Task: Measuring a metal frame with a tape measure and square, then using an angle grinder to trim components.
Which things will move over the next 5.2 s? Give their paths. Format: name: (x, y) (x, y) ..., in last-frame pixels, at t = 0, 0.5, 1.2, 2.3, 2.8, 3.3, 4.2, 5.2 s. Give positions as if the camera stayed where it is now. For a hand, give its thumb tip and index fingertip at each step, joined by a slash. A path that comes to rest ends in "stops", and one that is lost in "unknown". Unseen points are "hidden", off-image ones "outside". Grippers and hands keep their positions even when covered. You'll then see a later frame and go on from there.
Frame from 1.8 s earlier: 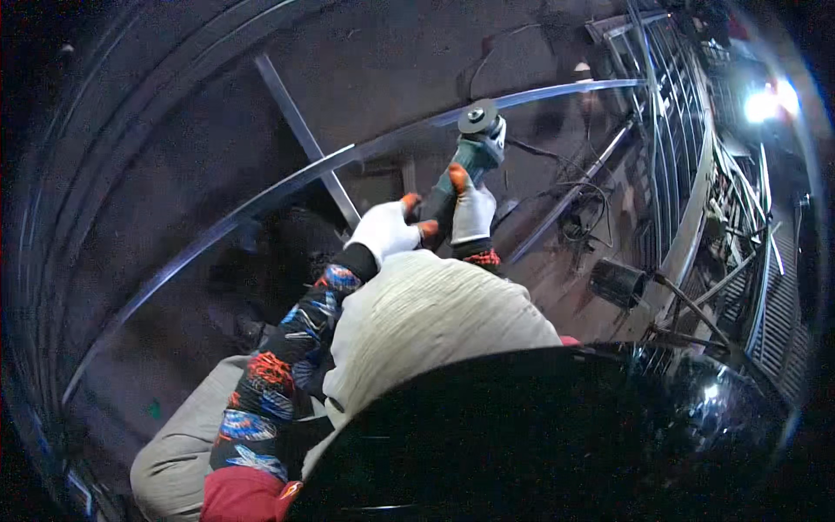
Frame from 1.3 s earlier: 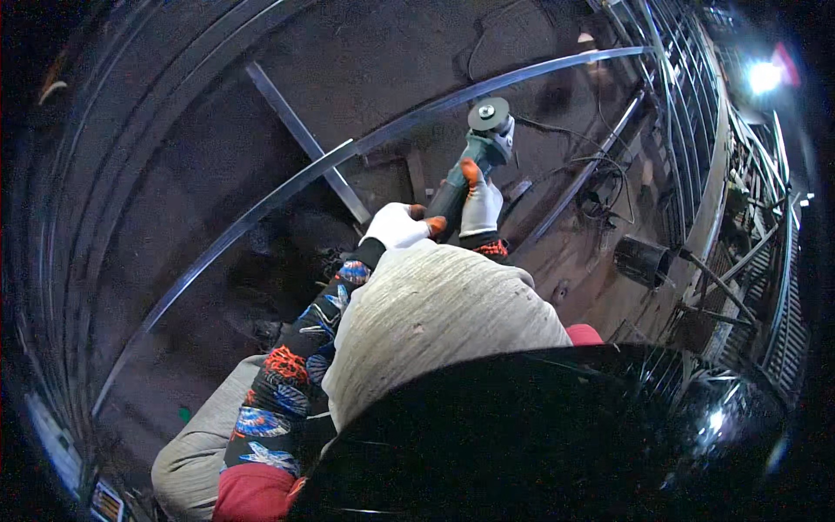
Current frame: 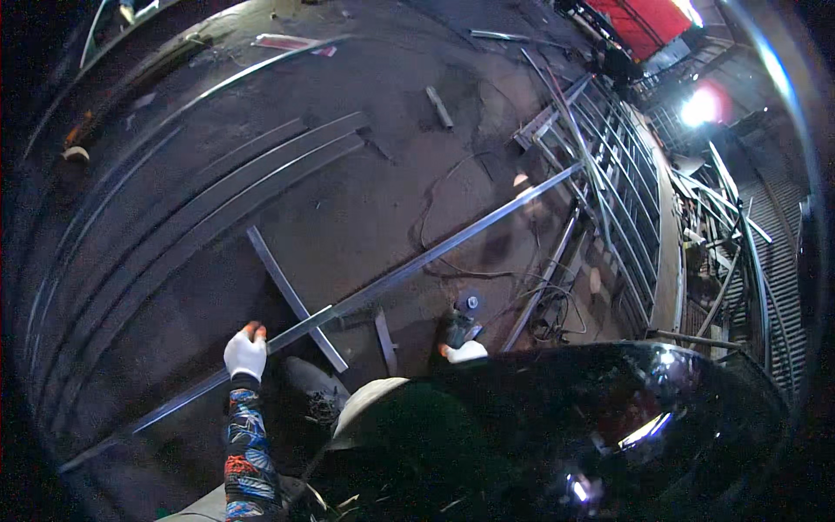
long steel tube: (209, 382) (206, 391) (204, 374) (203, 386) (203, 387) (205, 402) (239, 336) (267, 317)
steel tube offcut: (459, 239) (454, 236) (468, 209) (494, 199) (533, 204) (509, 129) (501, 117) (501, 117)
short rectangular steel tube: (295, 300) (295, 300) (295, 300) (295, 300) (295, 300) (295, 300) (295, 300) (307, 287)
left hand: (261, 328)/(257, 324) (255, 327)/(249, 328) (250, 308)/(248, 310) (254, 328)/(251, 330) (258, 321)/(252, 322) (266, 347)/(256, 336) (228, 362)/(216, 337) (226, 351)/(216, 336)
right hand: (441, 346)/(460, 354) (394, 259)/(401, 280) (438, 198)/(429, 203) (466, 208)/(457, 209) (528, 260)/(527, 262) (541, 139)/(540, 134) (370, 348)/(371, 334) (363, 347)/(361, 330)

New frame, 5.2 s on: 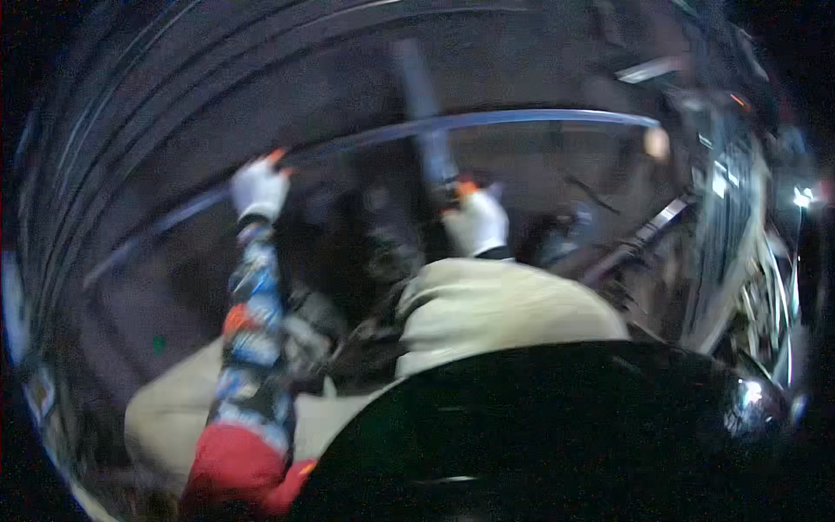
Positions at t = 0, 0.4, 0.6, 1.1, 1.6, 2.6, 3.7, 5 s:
long steel tube: (359, 140) (411, 133) (405, 142) (395, 126) (396, 139) (361, 140) (366, 151) (366, 151)
short rectangular steel tube: (428, 120) (418, 108) (422, 109) (417, 102) (411, 116) (420, 105) (410, 115) (404, 134)
left hand: (290, 170)/(283, 151) (321, 172)/(316, 145) (321, 174)/(316, 151) (330, 160)/(323, 142) (342, 164)/(337, 147) (343, 156)/(333, 136) (309, 216)/(320, 180) (301, 188)/(300, 187)
right hand: (451, 209)/(458, 191) (429, 197)/(451, 164) (437, 196)/(450, 172) (425, 183)/(438, 173) (429, 181)/(444, 172) (433, 185)/(452, 172) (401, 187)/(427, 174) (600, 154)/(593, 151)

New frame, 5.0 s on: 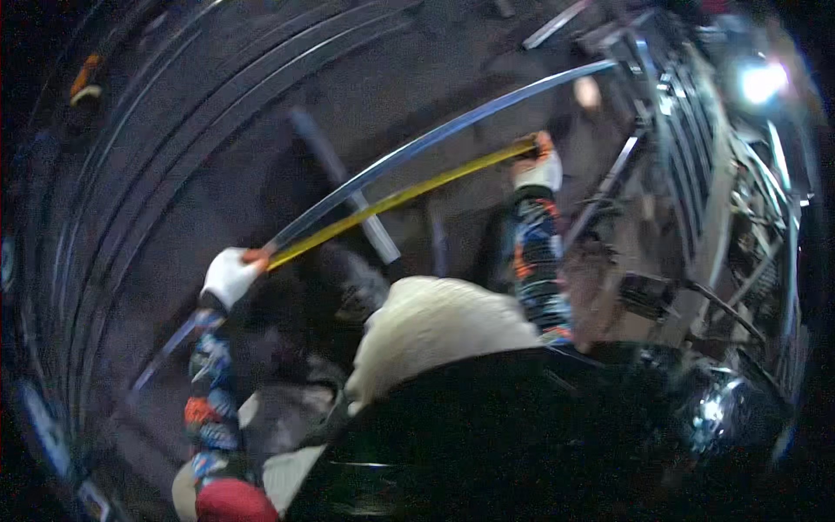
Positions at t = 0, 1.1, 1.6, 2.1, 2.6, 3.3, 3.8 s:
yellow tape measure: (391, 200) (470, 138) (433, 154) (422, 151) (379, 173) (362, 190) (374, 181)
left hand: (262, 266)/(262, 264) (301, 226)/(297, 226) (309, 244)/(304, 242) (305, 232)/(299, 234) (260, 264)/(257, 264) (262, 263)/(260, 263) (273, 251)/(269, 252)
right hand: (528, 133)/(521, 133) (543, 110)/(539, 110) (519, 101)/(519, 108) (538, 99)/(527, 108) (450, 218)/(457, 204) (387, 172)/(365, 161) (395, 168)/(377, 154)

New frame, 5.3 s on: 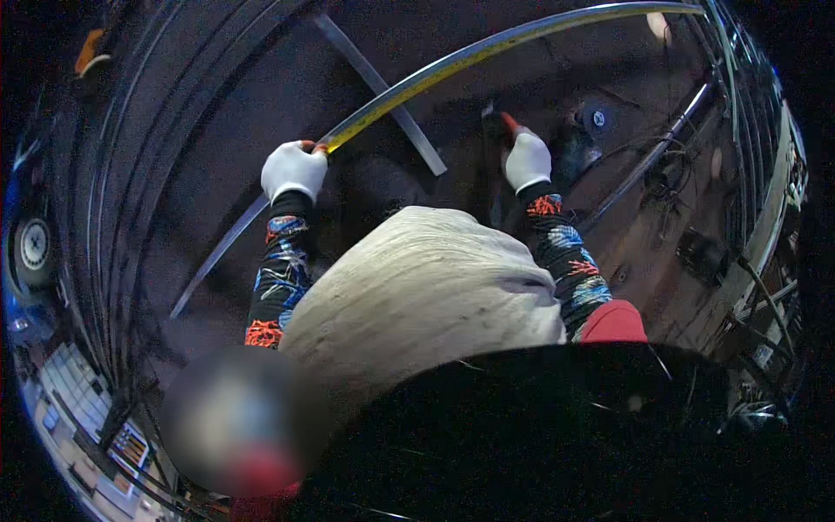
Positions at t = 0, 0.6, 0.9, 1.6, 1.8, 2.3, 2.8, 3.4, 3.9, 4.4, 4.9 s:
yellow tape measure: (476, 56) (463, 67) (462, 66) (464, 64) (467, 66) (437, 64) (455, 67) (482, 52) (488, 60) (486, 67) (471, 71)
steel try square: (493, 137) (493, 137) (493, 137) (526, 99) (532, 87) stops
small piece of chalk: hidden hidden hidden (499, 146) (499, 146) hidden hidden (457, 121) (433, 116) hidden hidden
left hand: (321, 147)/(311, 148) (332, 146)/(327, 150) (329, 145)/(319, 153) (341, 164)/(331, 153) (340, 160)/(330, 146) (315, 153)/(310, 160) (330, 151)/(325, 146) (348, 140)/(341, 128) (354, 140)/(348, 137) (354, 143)/(351, 136) (309, 163)/(306, 157)
right hand: (505, 142)/(507, 120) (508, 157)/(517, 124) (510, 157)/(518, 124) (546, 101)/(560, 82) (536, 114)/(535, 91) (485, 112)/(480, 100) (482, 119)/(467, 110) (452, 128)/(441, 119) (435, 127)/(422, 110) (399, 84)/(385, 78) (397, 84)/(384, 81)

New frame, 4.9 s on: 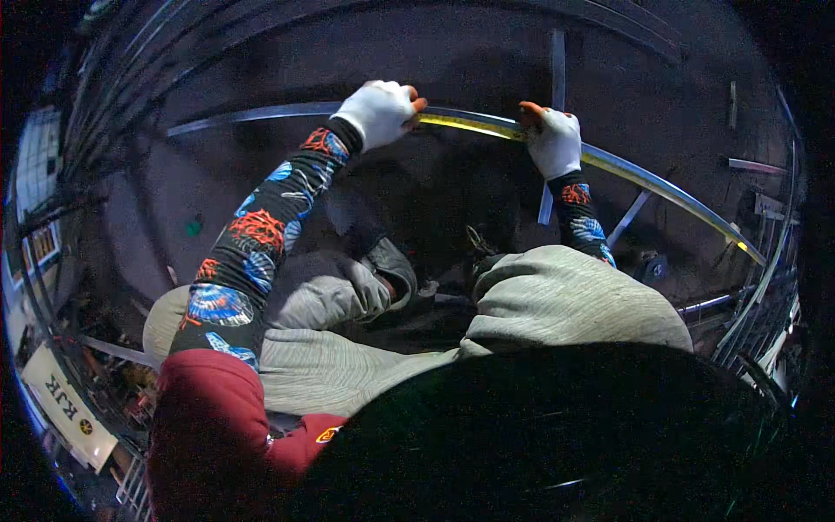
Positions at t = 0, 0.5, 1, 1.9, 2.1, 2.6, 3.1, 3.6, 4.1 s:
long steel tube: (470, 116) (473, 118) (469, 117) (468, 117) (467, 116) (464, 115) (460, 114) (454, 114) (449, 112)
yellow tape measure: (590, 159) (586, 152) (587, 154) (585, 152) (584, 149) (582, 149) (578, 147) stops
left hand: (414, 112)/(413, 105) (426, 122)/(417, 117) (420, 122)/(429, 116) (419, 120)/(435, 112) stops
right hand: (530, 118)/(523, 108) (527, 150)/(534, 138) (519, 140)/(521, 125) (513, 140)/(519, 131) (514, 137)/(520, 129) (506, 132)/(508, 116) (502, 128)/(503, 116) (499, 128)/(499, 116) (491, 121)/(496, 118)

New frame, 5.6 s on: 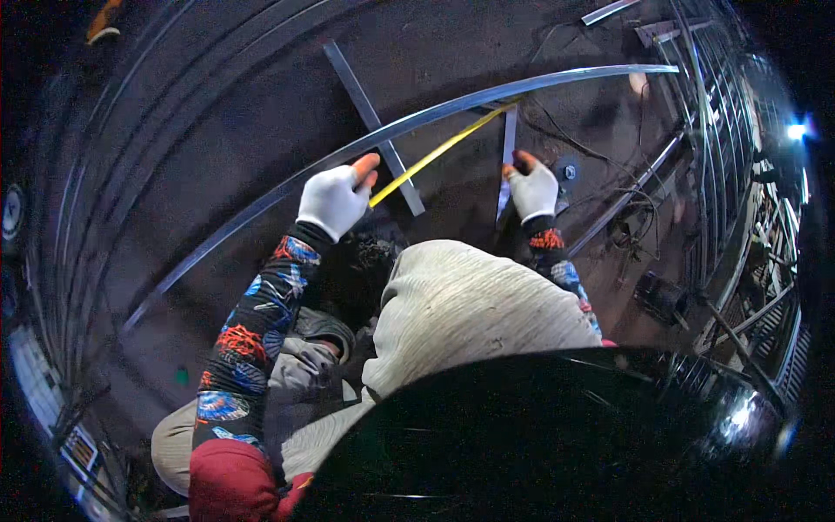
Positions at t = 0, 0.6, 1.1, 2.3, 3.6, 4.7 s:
long steel tube: (378, 136) (378, 136) (378, 136) (333, 153) (372, 136) (333, 154)
short rectangular steel tube: (374, 127) (374, 127) (374, 127) (374, 127) (410, 116) (366, 151)
steel try square: (509, 137) (523, 115) (504, 118) (505, 108) (506, 147) (468, 176)
left hand: (371, 178)/(375, 160) (287, 108)/(290, 88) (251, 182)/(247, 164) (293, 211)/(283, 187) (320, 181)/(314, 168) (375, 253)/(380, 241)
right hand: (505, 166)/(518, 155) (536, 135)/(536, 140) (507, 127)/(512, 126) (508, 123)/(523, 106) (427, 195)/(439, 180) (500, 124)/(502, 118)

